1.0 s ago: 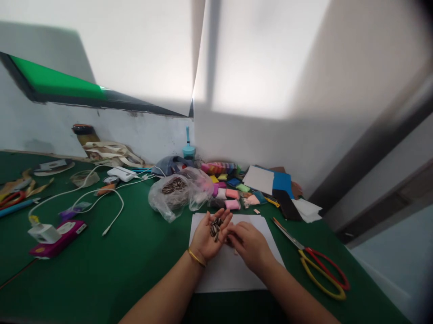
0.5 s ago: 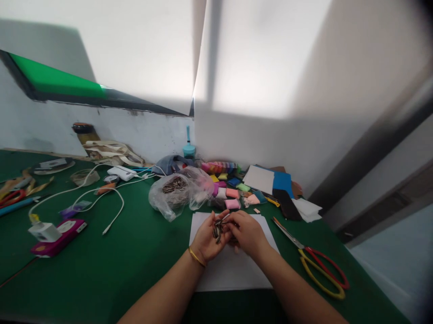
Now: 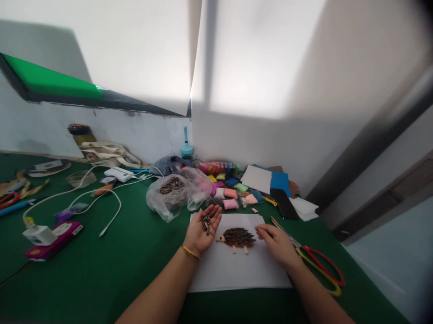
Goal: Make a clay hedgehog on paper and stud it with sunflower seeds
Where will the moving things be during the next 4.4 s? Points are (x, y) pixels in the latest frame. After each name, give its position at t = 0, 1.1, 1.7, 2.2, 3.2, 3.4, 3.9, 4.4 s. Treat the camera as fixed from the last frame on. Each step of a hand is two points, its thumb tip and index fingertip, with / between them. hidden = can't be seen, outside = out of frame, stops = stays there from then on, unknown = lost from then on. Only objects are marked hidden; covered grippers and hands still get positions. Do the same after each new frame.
single sunflower seed: (257, 232) (254, 241) (258, 241) (253, 242) (247, 229) stops
right hand: (260, 230)/(256, 230) (257, 244)/(255, 245) (259, 244)/(256, 240) (258, 244)/(252, 245) (250, 229)/(246, 228) stops

